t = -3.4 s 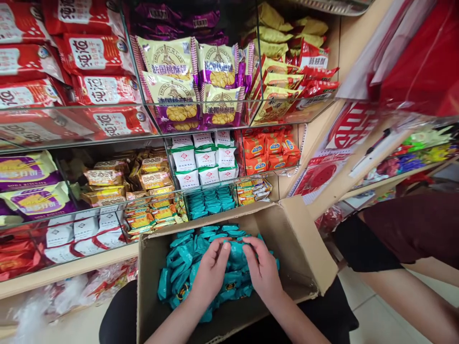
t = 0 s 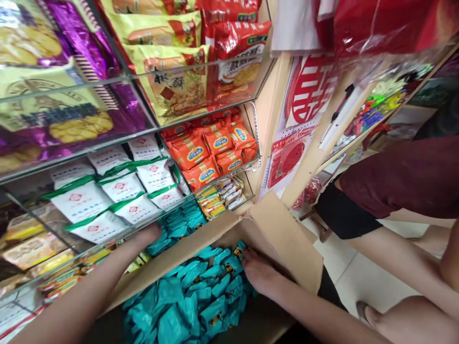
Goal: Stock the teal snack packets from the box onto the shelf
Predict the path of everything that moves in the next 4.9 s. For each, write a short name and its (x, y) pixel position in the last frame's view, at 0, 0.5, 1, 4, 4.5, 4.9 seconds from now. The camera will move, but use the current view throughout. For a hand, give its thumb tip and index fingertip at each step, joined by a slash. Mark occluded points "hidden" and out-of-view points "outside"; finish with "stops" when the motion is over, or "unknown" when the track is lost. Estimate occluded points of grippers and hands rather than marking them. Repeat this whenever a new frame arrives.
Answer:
teal snack packet: (240, 251) (241, 271) outside hidden hidden hidden
right hand: (250, 269)/(242, 265) (249, 281)/(245, 284) (210, 318)/(215, 337) (228, 296)/(225, 296) (230, 276)/(229, 259) (232, 276)/(235, 274)

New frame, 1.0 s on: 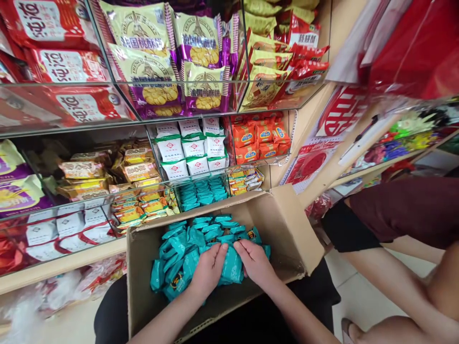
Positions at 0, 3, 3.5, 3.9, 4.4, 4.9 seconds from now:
teal snack packet: hidden hidden hidden (242, 234) (235, 246) (234, 276)
right hand: (236, 243)/(236, 257) (244, 243)/(240, 244) (241, 239)/(242, 228) (245, 236)/(249, 234) (245, 237)/(246, 246) (233, 247)/(244, 264)

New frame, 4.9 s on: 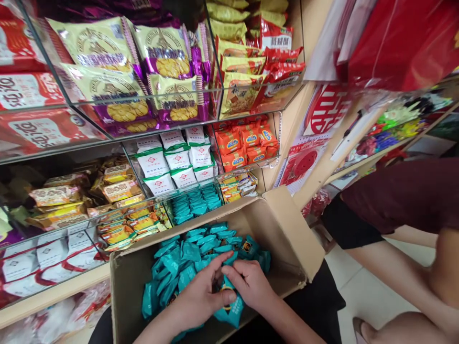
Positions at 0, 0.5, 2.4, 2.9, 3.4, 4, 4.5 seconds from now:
teal snack packet: (229, 298) (227, 280) hidden hidden hidden hidden hidden
teal snack packet: hidden hidden (251, 234) (248, 241) (250, 244) (232, 272) (230, 272)
left hand: (236, 293)/(233, 254) (228, 279)/(234, 269) unknown
right hand: (227, 265)/(239, 282) (228, 292)/(229, 283) (251, 256)/(249, 245) (259, 261)/(255, 258) (258, 259)/(258, 259) (241, 247)/(245, 262) (247, 259)/(239, 253)

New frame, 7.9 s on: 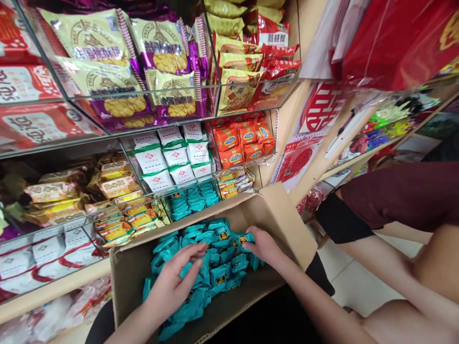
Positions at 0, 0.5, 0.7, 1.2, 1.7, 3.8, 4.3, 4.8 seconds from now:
teal snack packet: (245, 241) (227, 272) (224, 270) (227, 271) (227, 271) hidden hidden hidden
left hand: (202, 260)/(208, 242) (215, 253)/(223, 266) (213, 254)/(222, 264) (216, 266)/(217, 259) (215, 266)/(219, 258) unknown
right hand: (245, 247)/(245, 237) (235, 248)/(235, 262) (234, 249)/(234, 263) (235, 250)/(236, 265) (235, 250)/(236, 265) (224, 270)/(222, 275) (223, 270)/(220, 275) (221, 234)/(215, 226)

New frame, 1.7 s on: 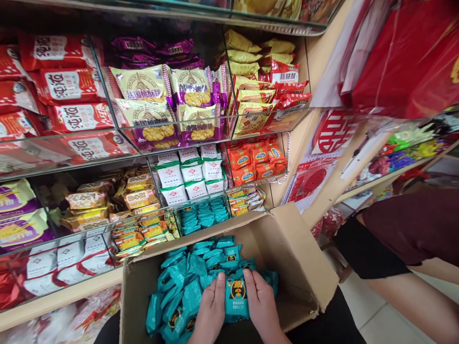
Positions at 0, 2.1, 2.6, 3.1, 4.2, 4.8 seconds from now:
right hand: (246, 271)/(246, 289) (233, 293)/(230, 299) (232, 293)/(229, 299) (231, 252)/(225, 243) (237, 272)/(235, 285) (242, 269)/(240, 284)

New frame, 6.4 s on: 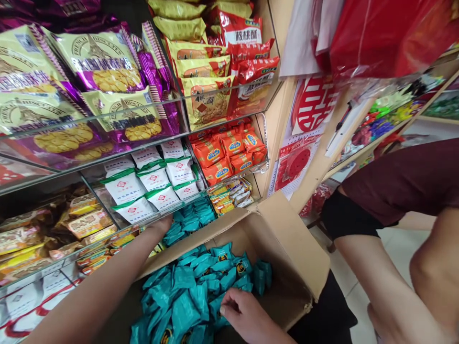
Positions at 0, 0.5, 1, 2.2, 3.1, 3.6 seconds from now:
teal snack packet: hidden hidden (223, 283) (217, 301) (182, 235) hidden
left hand: (174, 203)/(176, 203) (177, 217)/(184, 211) unknown
right hand: (224, 308)/(222, 312) (224, 311)/(221, 313) (222, 290)/(219, 280) (227, 273)/(224, 288) (232, 276)/(230, 292) (222, 307)/(221, 314)

